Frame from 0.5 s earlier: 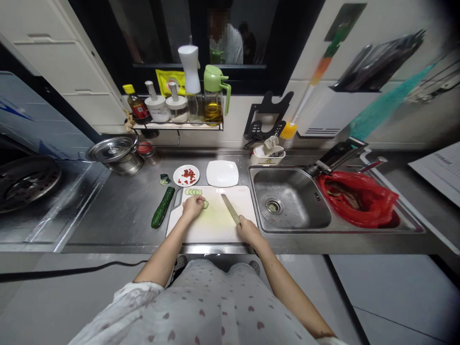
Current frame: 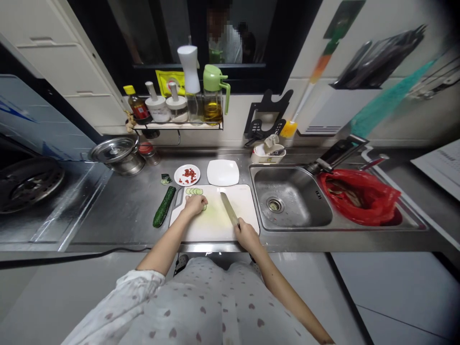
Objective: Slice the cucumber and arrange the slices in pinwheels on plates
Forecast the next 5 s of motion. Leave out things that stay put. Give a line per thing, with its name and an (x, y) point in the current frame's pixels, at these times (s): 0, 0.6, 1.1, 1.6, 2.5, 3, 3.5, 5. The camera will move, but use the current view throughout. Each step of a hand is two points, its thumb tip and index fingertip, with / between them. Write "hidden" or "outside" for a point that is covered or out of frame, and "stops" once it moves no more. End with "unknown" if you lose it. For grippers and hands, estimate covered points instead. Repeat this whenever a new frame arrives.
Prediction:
kitchen knife: (232, 215) (231, 216) (226, 222) (224, 225) (220, 221) (218, 220) (221, 223) (218, 216)
right hand: (236, 225)/(237, 225) (236, 226)/(237, 227) (232, 230)/(234, 232) (231, 232)/(230, 232) (229, 230)/(225, 227) (228, 229)/(224, 226) (231, 234)/(228, 231) (229, 220)/(225, 219)

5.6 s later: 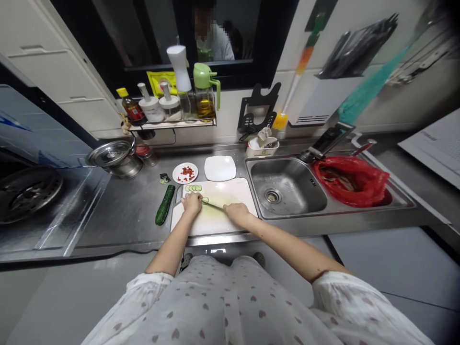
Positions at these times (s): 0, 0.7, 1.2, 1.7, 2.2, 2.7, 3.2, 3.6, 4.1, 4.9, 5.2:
kitchen knife: (219, 208) (228, 214) (236, 207) (234, 206) (234, 206) (235, 207) (235, 207) (235, 206) (234, 207) (224, 218) (223, 218)
round cucumber slice: (206, 199) (206, 200) (206, 206) (190, 205) (190, 205) hidden hidden hidden hidden hidden hidden
round cucumber slice: (198, 188) (198, 188) (198, 188) (198, 188) (198, 188) (198, 188) (200, 188) (206, 203) stops
left hand: (199, 199)/(202, 199) (203, 199)/(204, 199) (203, 206)/(203, 205) (186, 206)/(185, 205) (187, 203)/(187, 200) (198, 189)/(196, 186) (198, 189)/(199, 186) (205, 202)/(208, 201) (202, 200)/(203, 200) stops
right hand: (230, 209)/(227, 210) (239, 221)/(236, 220) (242, 216)/(243, 217) (237, 212)/(240, 214) (239, 212)/(239, 214) (239, 213)/(240, 214) (240, 213)/(239, 214) (240, 214)/(239, 214) (240, 214)/(239, 214) (232, 225)/(231, 225) (232, 225)/(231, 224)

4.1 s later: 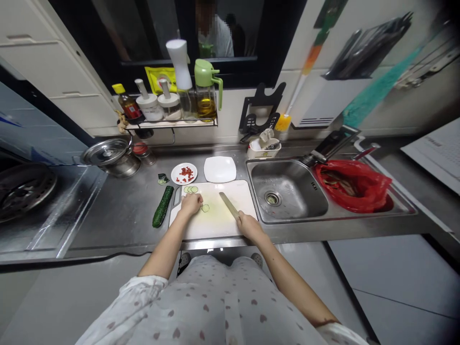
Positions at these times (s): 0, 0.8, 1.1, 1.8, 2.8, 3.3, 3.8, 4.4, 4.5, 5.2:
kitchen knife: (234, 211) (222, 222) (222, 222) (222, 221) (222, 219) (222, 216) (231, 212) stops
round cucumber slice: (206, 208) (206, 208) (206, 208) (206, 208) (206, 208) (206, 208) (206, 208) (206, 209) (207, 209) (187, 212)
left hand: (201, 203)/(202, 202) (201, 205)/(201, 204) (201, 205)/(201, 203) (201, 205)/(201, 203) (201, 205)/(201, 204) (201, 205)/(201, 204) (201, 205)/(201, 204) (203, 206)/(204, 207) (205, 208)/(206, 209) (183, 213)/(183, 212)
right hand: (239, 218)/(239, 218) (231, 229)/(230, 229) (231, 229)/(230, 229) (233, 231)/(229, 229) (232, 227)/(228, 225) (235, 221)/(230, 220) (237, 219)/(237, 220) stops

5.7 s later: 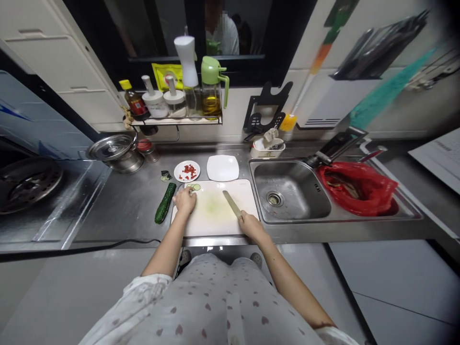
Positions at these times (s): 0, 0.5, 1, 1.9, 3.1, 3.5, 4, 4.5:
kitchen knife: (236, 209) (236, 209) (236, 209) (229, 216) (226, 220) (224, 217) (223, 216) (223, 214)
round cucumber slice: (197, 187) (197, 187) (204, 194) (208, 203) stops
left hand: (194, 193)/(193, 189) (196, 189)/(196, 185) (202, 195)/(202, 192) (205, 201)/(203, 203) stops
right hand: (241, 217)/(240, 218) (241, 217)/(241, 218) (241, 217)/(241, 217) (236, 223)/(235, 223) (235, 228)/(233, 227) (233, 225)/(230, 225) (233, 224)/(228, 222) (233, 219)/(228, 217)

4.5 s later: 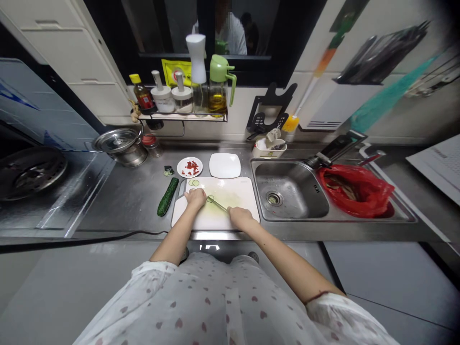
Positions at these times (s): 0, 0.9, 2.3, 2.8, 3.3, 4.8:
kitchen knife: (224, 209) (227, 205) (241, 204) stops
round cucumber slice: (211, 198) (211, 198) (211, 201) (193, 206) hidden hidden
round cucumber slice: (195, 183) (195, 183) (195, 183) (195, 183) (195, 183) (210, 200)
left hand: (205, 196)/(205, 197) (205, 196)/(205, 197) (211, 199)/(209, 198) (189, 205)/(190, 203) (191, 200)/(191, 198) (209, 197)/(212, 199)
right hand: (234, 214)/(230, 213) (236, 205)/(234, 207) (244, 209)/(245, 211) stops

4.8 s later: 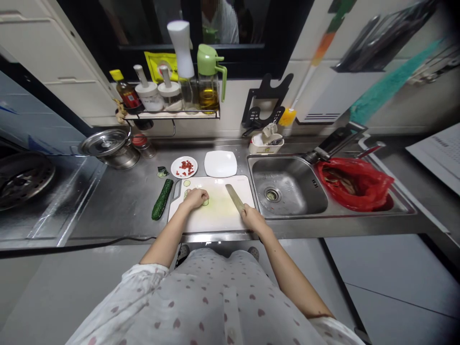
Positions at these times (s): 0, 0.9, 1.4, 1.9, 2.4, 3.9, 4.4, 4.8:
kitchen knife: (239, 203) (230, 209) (226, 219) (226, 219) (224, 217) (221, 210) (223, 209) (237, 203)
right hand: (242, 210)/(243, 210) (236, 215)/(236, 216) (233, 224)/(232, 224) (233, 225)/(232, 224) (233, 225)/(231, 223) (234, 216)/(229, 215) (236, 213)/(231, 212) (240, 210)/(240, 210)

